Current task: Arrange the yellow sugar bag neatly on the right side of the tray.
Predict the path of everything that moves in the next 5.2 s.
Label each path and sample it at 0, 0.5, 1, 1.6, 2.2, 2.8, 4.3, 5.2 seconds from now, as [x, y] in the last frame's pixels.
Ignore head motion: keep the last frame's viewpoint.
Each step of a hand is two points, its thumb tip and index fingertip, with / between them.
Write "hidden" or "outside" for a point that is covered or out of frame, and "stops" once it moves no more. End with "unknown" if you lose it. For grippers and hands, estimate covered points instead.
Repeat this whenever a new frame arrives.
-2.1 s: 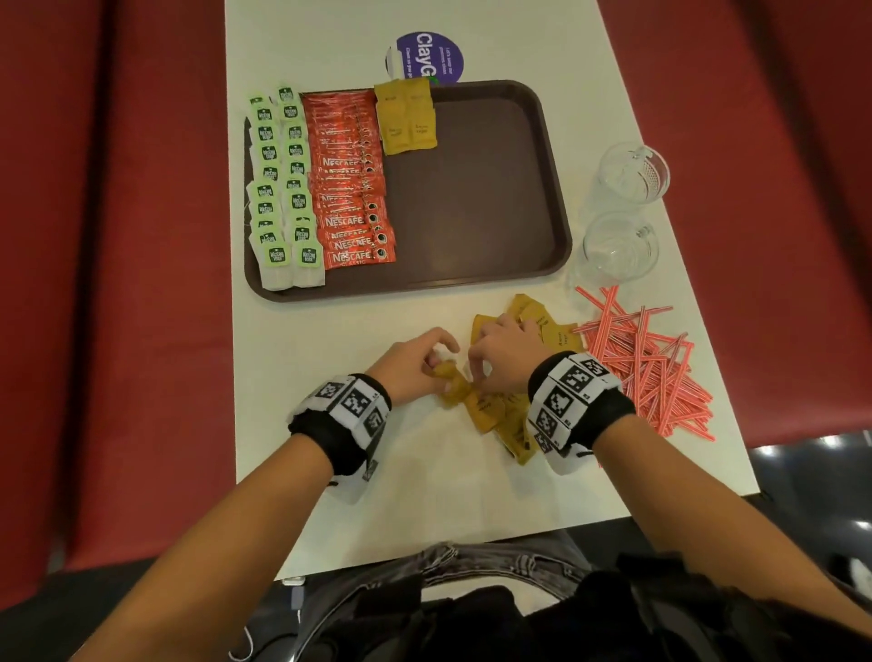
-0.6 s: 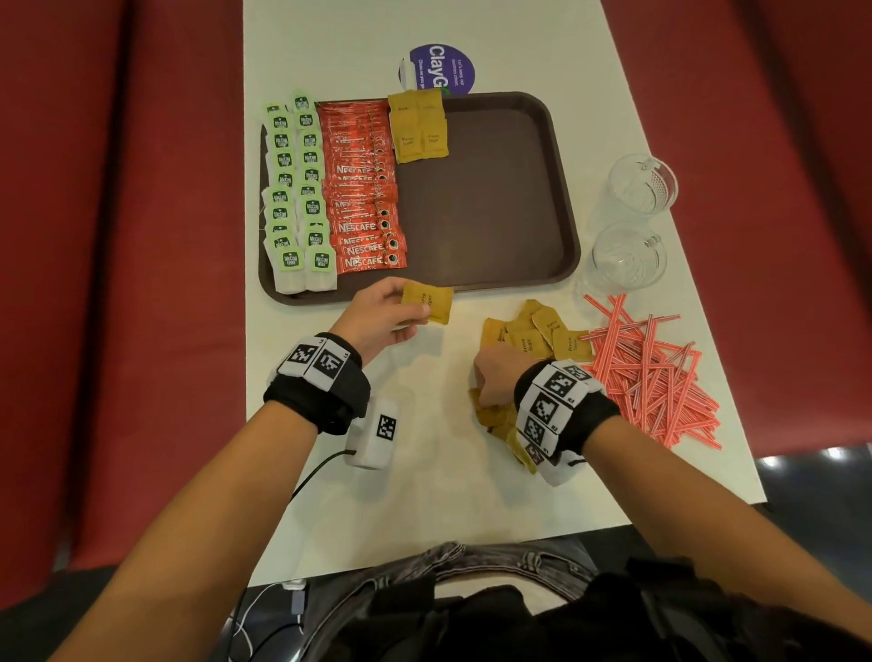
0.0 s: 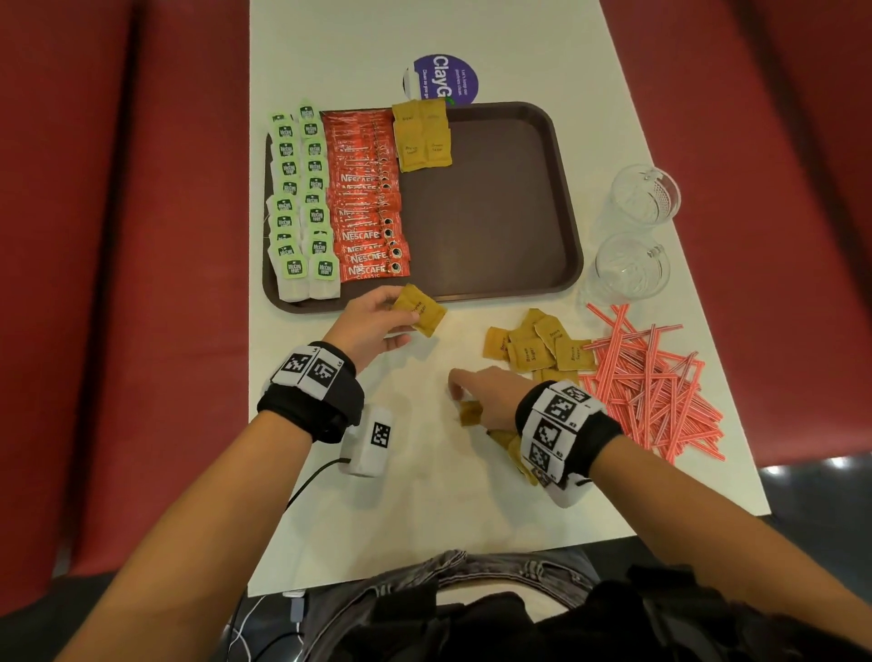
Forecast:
yellow sugar packet: [420, 310] [418, 235] [426, 181] [421, 172] [417, 168] stops
yellow sugar packet: [471, 412] [467, 226] [455, 186] [446, 181] [442, 177] [441, 177] [438, 164] [438, 164]
orange-yellow sugar packet: [497, 344] [497, 344] [497, 344] [497, 344] [497, 344] [497, 344] [496, 349] [419, 204]
yellow sugar packet: [529, 355] [529, 355] [529, 355] [529, 355] [529, 355] [529, 355] [524, 349] [449, 202]
left hand: [417, 314]/[420, 296] [407, 221]/[413, 216] [422, 163]/[420, 164] [420, 152]/[420, 153] [417, 148]/[414, 146] [416, 150]/[410, 148] [485, 349]/[492, 339] [424, 183]/[431, 184]
right hand: [477, 413]/[457, 393] [462, 222]/[460, 213] [454, 175]/[461, 167] [445, 149]/[446, 150] [448, 147]/[449, 148] [447, 149]/[447, 149] [524, 365]/[530, 346] [456, 187]/[455, 185]

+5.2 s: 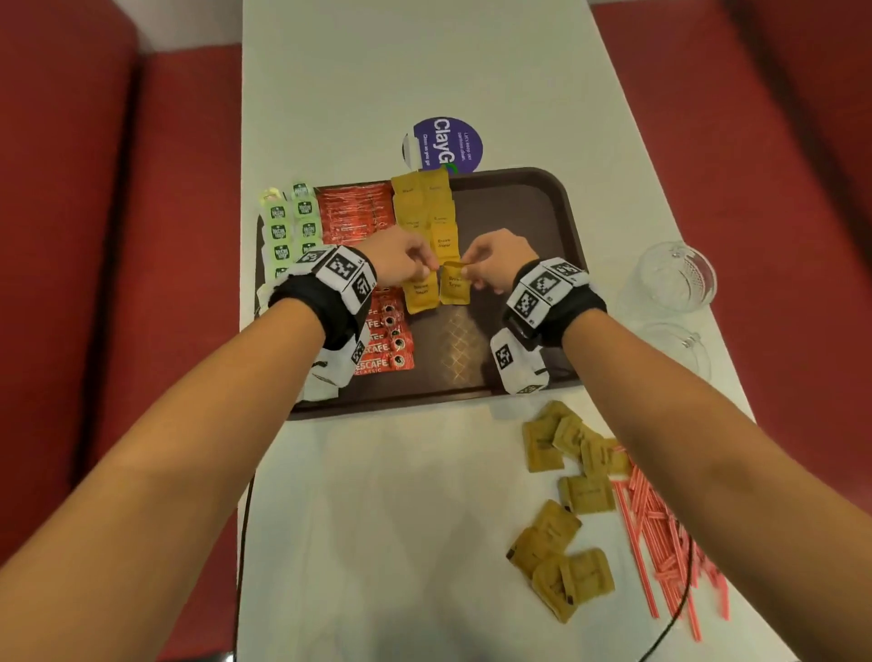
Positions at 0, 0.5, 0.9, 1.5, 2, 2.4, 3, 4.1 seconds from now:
orange-yellow sugar packet: [422, 292] [419, 269] stops
yellow sugar packet: [455, 283] [448, 265] [448, 266] [446, 253] stops
yellow sugar packet: [552, 418] [552, 418] [552, 418] [552, 418] [552, 418] [542, 430] [434, 341] [421, 293]
yellow sugar packet: [572, 435] [572, 435] [572, 435] [572, 434] [572, 433] [566, 422] [486, 325] [449, 288]
left hand: [427, 270]/[435, 268] [433, 254]/[437, 255] [426, 251]/[429, 245] [453, 321]/[454, 316] [540, 451]/[530, 407] [536, 450]/[531, 433] [431, 320]/[434, 317] [426, 267]/[423, 257]
right hand: [462, 268]/[461, 264] [447, 242]/[447, 240] [445, 246]/[448, 245] [493, 346]/[481, 336] [581, 452]/[565, 416] [565, 444]/[562, 421] [497, 317]/[493, 308] [452, 270]/[459, 258]

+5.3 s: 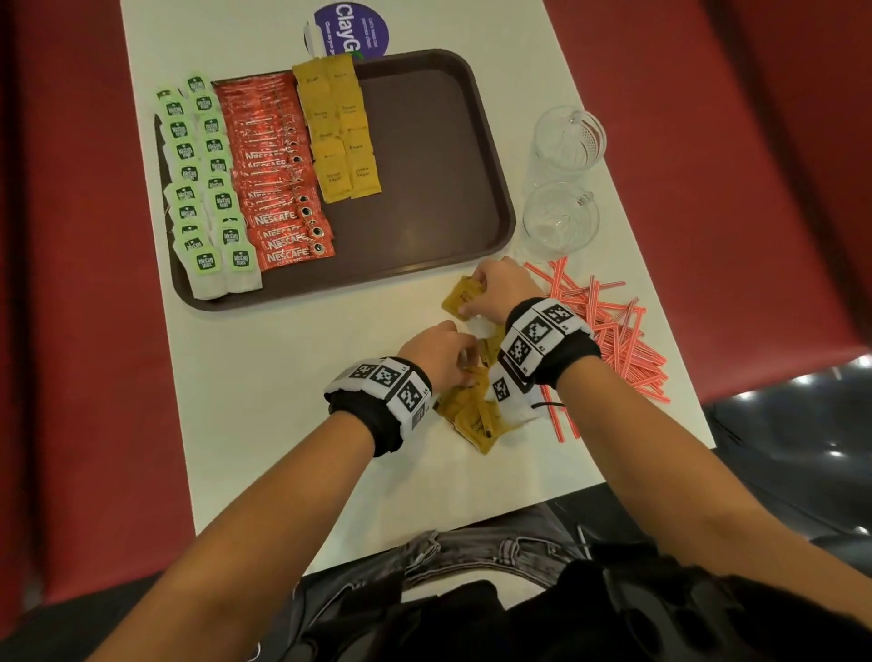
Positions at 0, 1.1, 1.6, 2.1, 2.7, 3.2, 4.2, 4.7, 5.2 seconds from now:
yellow sugar packet: [471, 381] [338, 198] [336, 196] [336, 186] stops
yellow sugar packet: [463, 296] [370, 192] [364, 193] [364, 177] stops
yellow sugar packet: [501, 350] [501, 350] [501, 350] [501, 350] [499, 350] [428, 341] [339, 212] [344, 220] [348, 209]
yellow sugar packet: [518, 328] [518, 328] [518, 328] [518, 328] [508, 329] [487, 317] [375, 203] [373, 210] [380, 208]
left hand: [473, 378]/[473, 359] [332, 170]/[336, 170] [330, 166]/[329, 163] [411, 303]/[413, 293] [498, 361]/[481, 338] [413, 336]/[427, 331] [327, 199]/[324, 190] [330, 196]/[331, 196] [336, 185]/[334, 184]
right hand: [459, 309]/[472, 282] [364, 167]/[364, 166] [356, 164]/[355, 156] [487, 303]/[477, 288] [512, 334]/[501, 313] [486, 317]/[480, 303] [371, 189]/[369, 190] [370, 190]/[370, 186] [375, 185]/[375, 181]

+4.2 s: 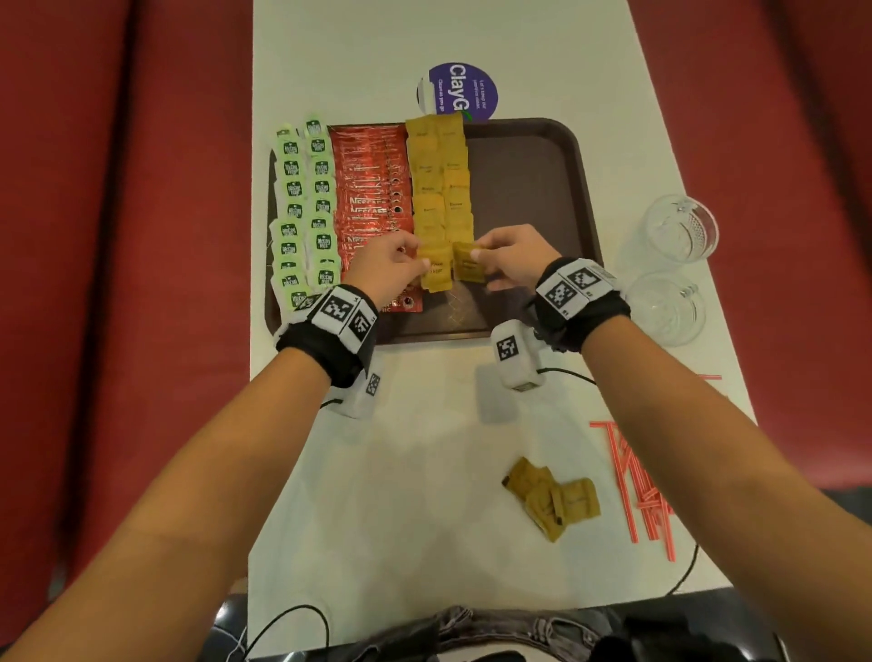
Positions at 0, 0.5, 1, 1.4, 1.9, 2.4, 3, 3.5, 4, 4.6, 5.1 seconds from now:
yellow sugar packet: [537, 483] [537, 483] [537, 483] [537, 483] [537, 483] [537, 483] [534, 480] [493, 440] [450, 399] [426, 282] [434, 291]
yellow sugar packet: [578, 500] [578, 500] [578, 500] [578, 500] [578, 500] [578, 500] [569, 497] [575, 433] [536, 370] [480, 278] [470, 285]
left hand: [429, 257]/[424, 246] [429, 252]/[427, 250] [435, 241]/[432, 239] [437, 254]/[435, 253] [430, 247]/[424, 244] [475, 330]/[471, 317] [538, 500]/[539, 459] [477, 443]/[499, 443] [459, 392]/[473, 349] [425, 272]/[428, 242] [443, 265]/[444, 250]
right hand: [471, 251]/[467, 250] [465, 248]/[464, 244] [470, 243]/[469, 239] [470, 240]/[469, 236] [467, 250]/[467, 244] [488, 336]/[488, 318] [564, 514]/[559, 477] [562, 442]/[559, 435] [532, 371]/[530, 343] [485, 293]/[479, 286] [471, 283]/[473, 250]

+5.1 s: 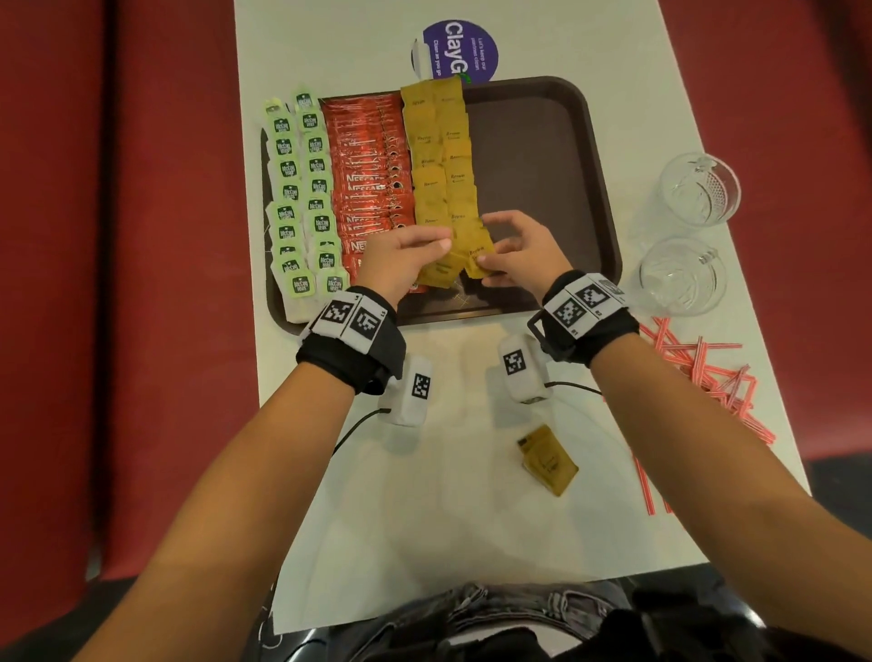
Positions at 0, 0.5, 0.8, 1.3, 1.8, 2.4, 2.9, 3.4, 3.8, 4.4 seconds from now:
yellow sugar packet: [534, 438] [534, 438] [534, 438] [534, 438] [534, 438] [543, 449] [527, 420] [453, 295] [462, 269] [435, 262]
yellow sugar packet: [550, 463] [550, 463] [550, 463] [550, 463] [554, 467] [567, 462] [573, 411] [487, 270] [486, 275] [477, 262]
left hand: [446, 241]/[447, 225] [438, 259]/[445, 246] [436, 249]/[440, 238] [436, 239]/[439, 230] [517, 427]/[528, 400] [541, 441]/[554, 414] [509, 402]/[523, 395] [439, 279]/[461, 263] [434, 267]/[440, 262] [444, 275]/[445, 257]
right hand: [476, 259]/[477, 225] [477, 255]/[483, 243] [476, 256]/[480, 238] [477, 255]/[479, 232] [545, 445]/[551, 428] [552, 462]/[551, 434] [557, 397]/[549, 388] [486, 270]/[477, 253] [481, 260]/[484, 259] [489, 247]/[490, 246]

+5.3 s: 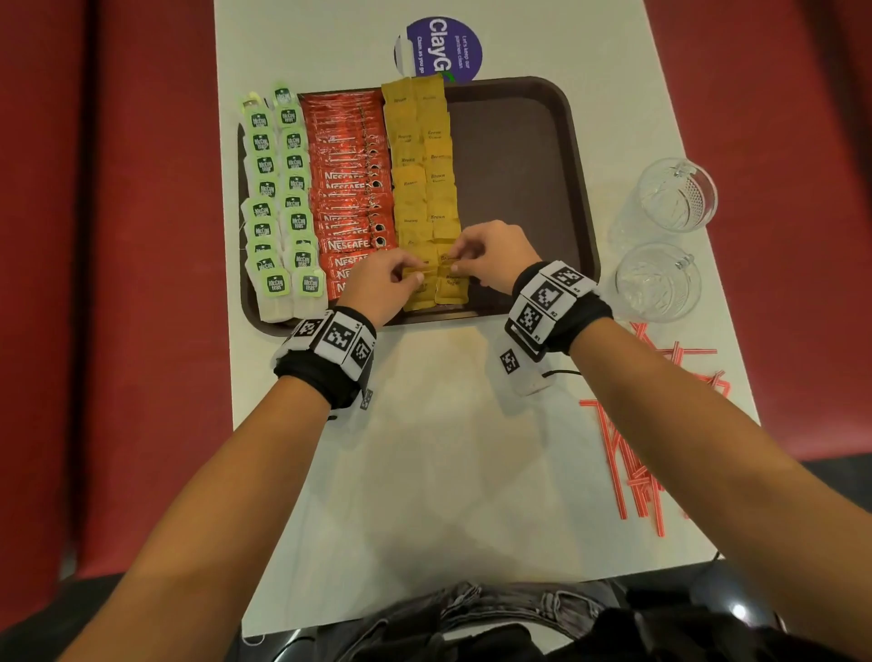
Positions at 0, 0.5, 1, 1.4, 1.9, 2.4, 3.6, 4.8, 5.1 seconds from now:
left hand: [420, 269]/[423, 263] [423, 265]/[430, 271] [420, 265]/[419, 257] [428, 301]/[426, 281] [446, 261]/[442, 230] [439, 236]/[436, 212] [450, 195]/[451, 198] [422, 170]/[423, 164] [415, 157]/[413, 153]
right hand: [450, 262]/[449, 256] [456, 253]/[454, 252] [457, 259]/[455, 256] [455, 277]/[467, 248] [466, 237]/[467, 239] [465, 227]/[466, 230] [455, 230]/[462, 231] [461, 175]/[462, 180] [450, 137]/[452, 145]

